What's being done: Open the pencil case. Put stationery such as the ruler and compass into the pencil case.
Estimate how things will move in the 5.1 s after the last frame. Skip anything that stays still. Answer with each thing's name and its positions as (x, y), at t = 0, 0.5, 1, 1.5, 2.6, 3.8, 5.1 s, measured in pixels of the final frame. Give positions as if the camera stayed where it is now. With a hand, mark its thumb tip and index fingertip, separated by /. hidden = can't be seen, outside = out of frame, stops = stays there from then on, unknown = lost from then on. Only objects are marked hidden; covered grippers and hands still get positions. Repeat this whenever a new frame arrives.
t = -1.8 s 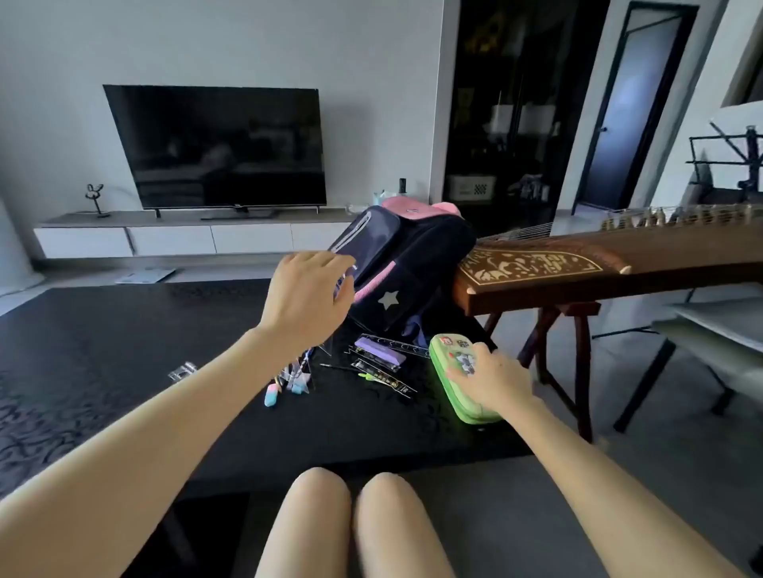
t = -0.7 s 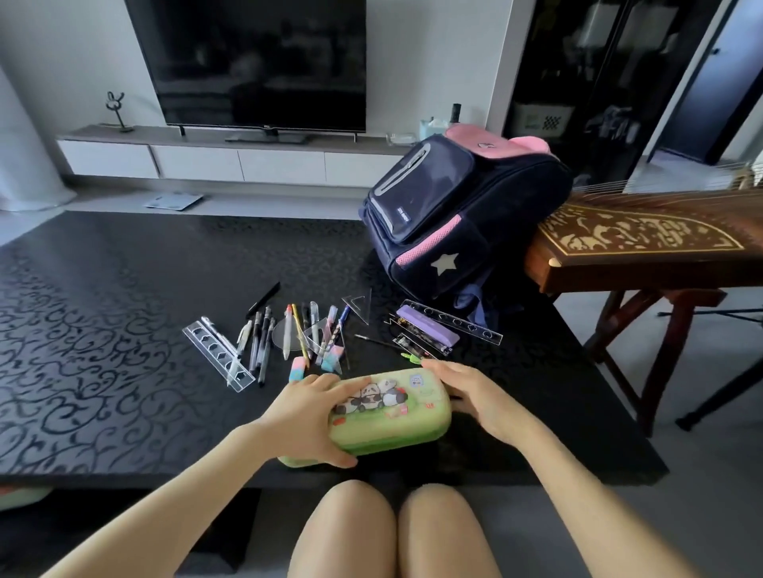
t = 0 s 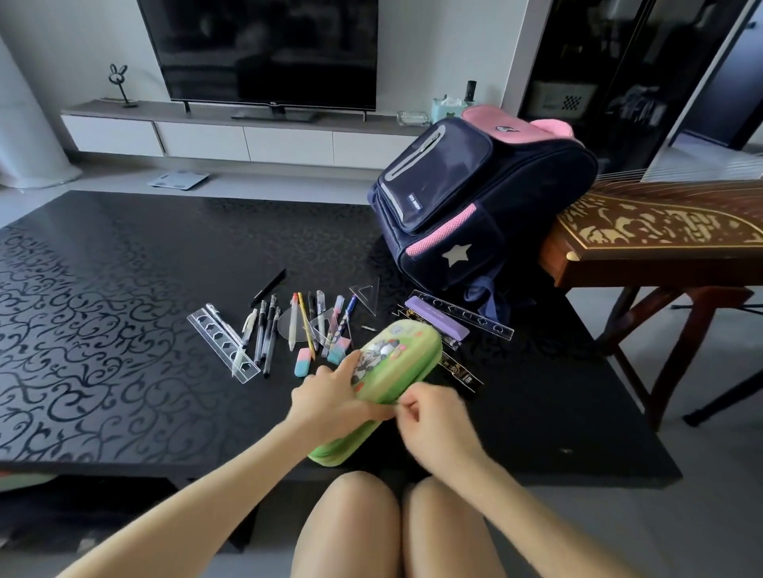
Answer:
green pencil case: (377, 387) (373, 373) (369, 332) (386, 401) (389, 410) (390, 400) (389, 397)
black pencil lead box: (459, 372) (459, 372) (459, 372) (459, 372) (459, 372) (424, 314) (307, 330)
left hand: (394, 415)/(361, 349) (401, 358)/(377, 361) (373, 298)/(362, 329) (397, 388)/(409, 358) (372, 312)/(360, 349) (334, 350)/(347, 340) (316, 371)/(291, 358)
right hand: (402, 398)/(402, 408) (394, 363)/(394, 362) (380, 422)/(414, 440) (456, 352)/(476, 309) (465, 364)/(458, 361) (459, 338)/(461, 330) (337, 363)/(346, 368)

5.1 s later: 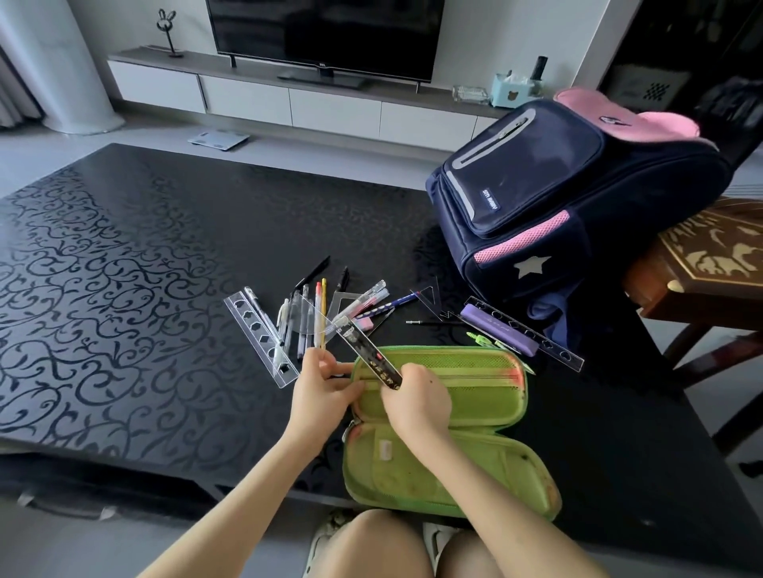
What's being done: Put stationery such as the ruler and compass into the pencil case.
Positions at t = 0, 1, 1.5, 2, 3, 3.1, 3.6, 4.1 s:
black pencil lead box: (371, 355) (488, 342) (439, 345) (406, 362) (445, 369) (443, 368) (454, 380) (462, 400)
left hand: (361, 385)/(336, 369) (397, 398)/(401, 381) (399, 379)/(383, 386) (402, 381)/(393, 389) (420, 395)/(407, 391) (417, 398)/(407, 392) (407, 406)/(421, 395) (418, 392)/(441, 374)
right hand: (385, 377)/(395, 386) (492, 362)/(505, 385) (462, 329)/(462, 331) (403, 354)/(399, 354) (460, 382)/(482, 381) (460, 375)/(474, 380) (501, 383)/(515, 404) (511, 370)/(526, 395)

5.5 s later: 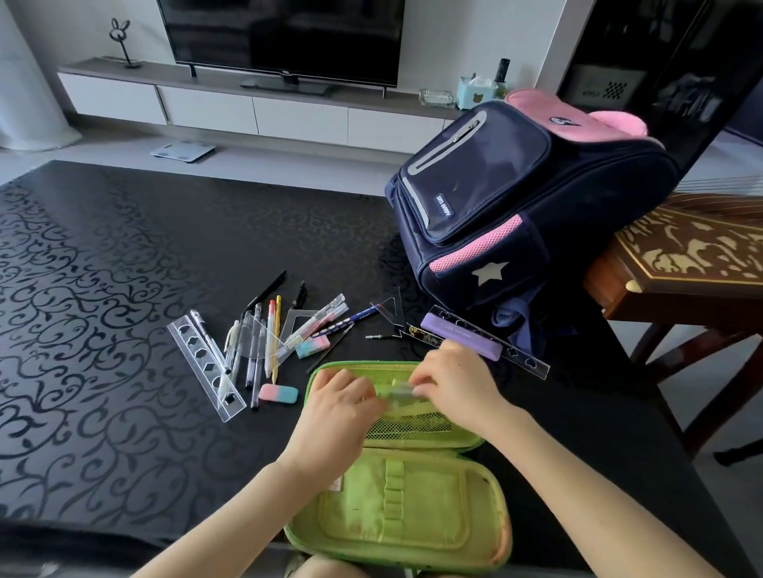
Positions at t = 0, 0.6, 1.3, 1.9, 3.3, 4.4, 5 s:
green drawing compass: (399, 393) (387, 425) stops
clear and black lead box: (422, 336) (408, 328) (393, 363) (359, 388) hidden hidden hidden
purple slim case: (461, 336) (461, 336) (461, 336) (461, 336) (461, 336) (402, 399) (378, 384)
left hand: (363, 429)/(387, 418) (367, 425)/(383, 418) (342, 429)/(361, 420) (331, 409)/(345, 411) (337, 414)/(349, 409) (316, 412)/(328, 402) (349, 380)/(352, 380)
right hand: (406, 389)/(403, 383) (425, 322)/(421, 324) (423, 359)/(420, 357) (412, 396)/(406, 391) (392, 403)/(379, 404) (438, 410)/(422, 392) (404, 408)/(404, 393)

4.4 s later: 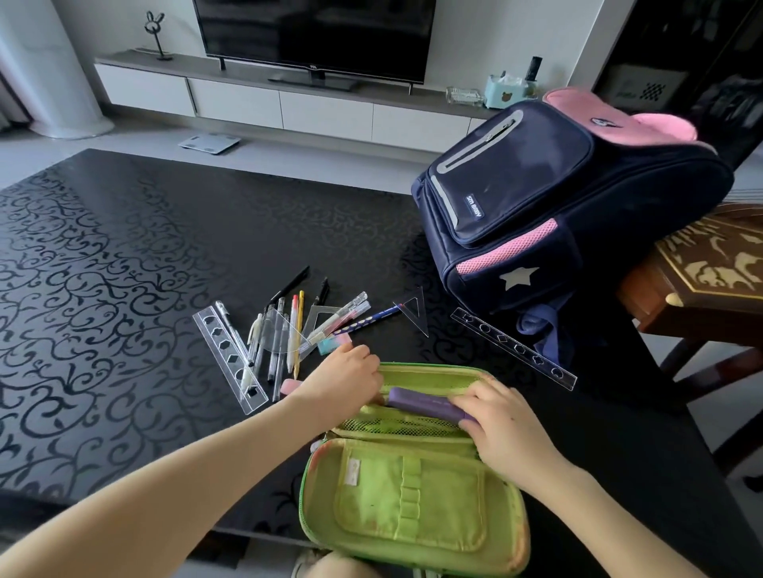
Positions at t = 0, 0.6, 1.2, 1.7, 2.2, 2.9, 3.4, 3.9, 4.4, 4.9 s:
green pencil case: (415, 459) (411, 457) (421, 450) (418, 448) (420, 456) (461, 467) (448, 468) (454, 460) (450, 458) (449, 457)
purple slim case: (429, 405) (403, 388) (399, 391) (399, 391) (399, 391) (399, 391) (399, 391) (399, 391) hidden hidden
left hand: (335, 410)/(347, 401) (369, 380)/(373, 380) (353, 434)/(355, 419) (469, 396)/(465, 388) (467, 404)/(481, 393) (336, 408)/(338, 419) (474, 406)/(458, 409) (424, 383)/(417, 379) (486, 404)/(459, 388) (469, 402)/(470, 405)
right hand: (459, 416)/(443, 397) (424, 413)/(425, 397) (492, 421)/(479, 397) (494, 397)/(483, 389) (501, 416)/(504, 382) (544, 424)/(551, 413) (524, 412)/(535, 399) (534, 414)/(542, 404) stops

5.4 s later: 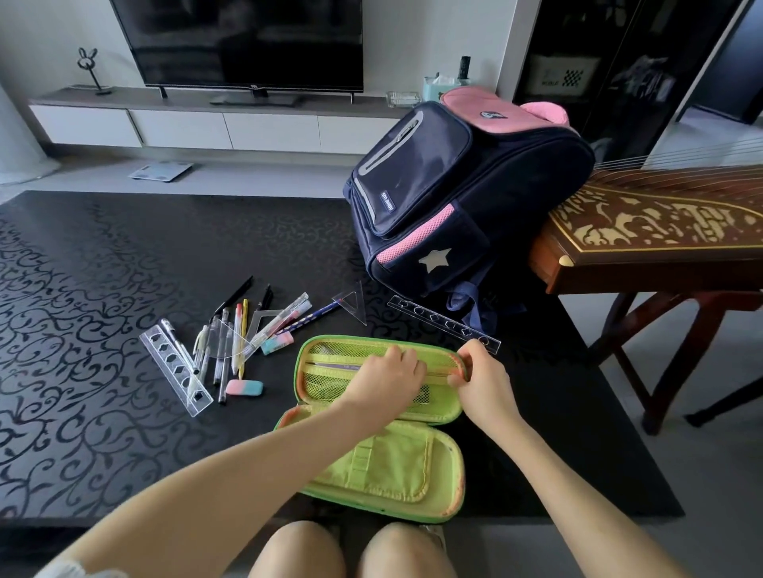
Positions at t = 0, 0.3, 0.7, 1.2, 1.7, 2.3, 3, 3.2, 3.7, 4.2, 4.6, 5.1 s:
green pencil case: (376, 425) (383, 420) (377, 422) (381, 421) (373, 426) (359, 429) (344, 432) (341, 439) (372, 425) stops
clear stencil ruler: (444, 323) (444, 323) (433, 319) (439, 333) (437, 420) (339, 482) (339, 482) (339, 482) hidden hidden hidden hidden
clear stencil ruler: (176, 368) (176, 368) (176, 368) (176, 368) (176, 368) (166, 362) (148, 327) (293, 352) (373, 460) (394, 472) stops
clear protractor: (228, 341) (228, 341) (228, 341) (228, 341) (228, 341) (228, 341) (228, 341) (228, 341) (228, 341) (226, 336) (238, 336) (279, 355)
left hand: (393, 389)/(408, 364) (307, 357)/(301, 376) (310, 375)/(309, 378) (338, 486)/(344, 458) (332, 388)/(317, 403) (252, 369)/(254, 377) (86, 391)/(102, 352) (166, 405)/(196, 380) (301, 440)/(324, 447) (223, 368)/(226, 339) (217, 346)/(234, 334) (260, 345)/(269, 346)
right hand: (453, 375)/(454, 367) (455, 371)/(457, 358) (465, 333)/(473, 331) (471, 361)/(476, 340) (470, 420)/(468, 417) (373, 449)/(381, 455) (337, 423)/(329, 414) (320, 404)/(320, 348) (387, 463)/(388, 462) (327, 316)/(335, 312) (355, 319)/(367, 310) (372, 304)/(370, 307)

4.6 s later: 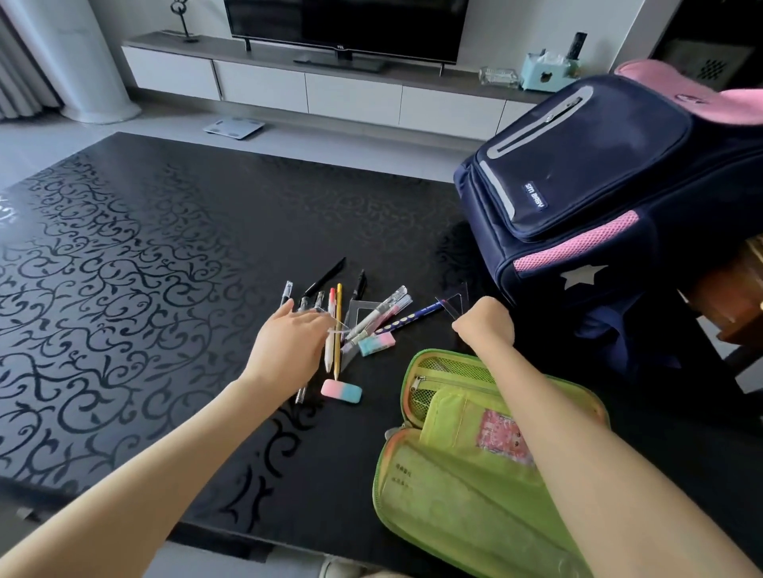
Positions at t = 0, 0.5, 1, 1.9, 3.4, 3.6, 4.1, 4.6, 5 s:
green pencil case: (489, 459) (489, 459) (489, 459) (492, 470) (503, 470) (506, 471) (502, 473) (487, 449) (487, 449)
clear narrow set square: (454, 304) (457, 289) (542, 523) hidden hidden hidden hidden hidden hidden
clear protractor: (327, 324) (393, 365) (482, 531) (480, 510) hidden hidden hidden hidden hidden
clear wide set square: (361, 312) (361, 312) (361, 312) (361, 312) (486, 519) (484, 517) hidden hidden hidden
left hand: (312, 336)/(330, 324) (386, 356)/(396, 358) (462, 521)/(464, 511) (341, 362)/(325, 371) (456, 510)/(452, 493) (433, 490)/(422, 486) (424, 563)/(438, 514) (398, 467)/(383, 470) (275, 344)/(259, 341)
right hand: (460, 327)/(472, 318) (493, 316)/(487, 318) (578, 512)/(585, 535) (541, 499)/(534, 502) (529, 442)/(532, 382) (527, 440)/(520, 394) (535, 572)/(510, 527) (510, 490)/(485, 457) (380, 391)/(377, 379)

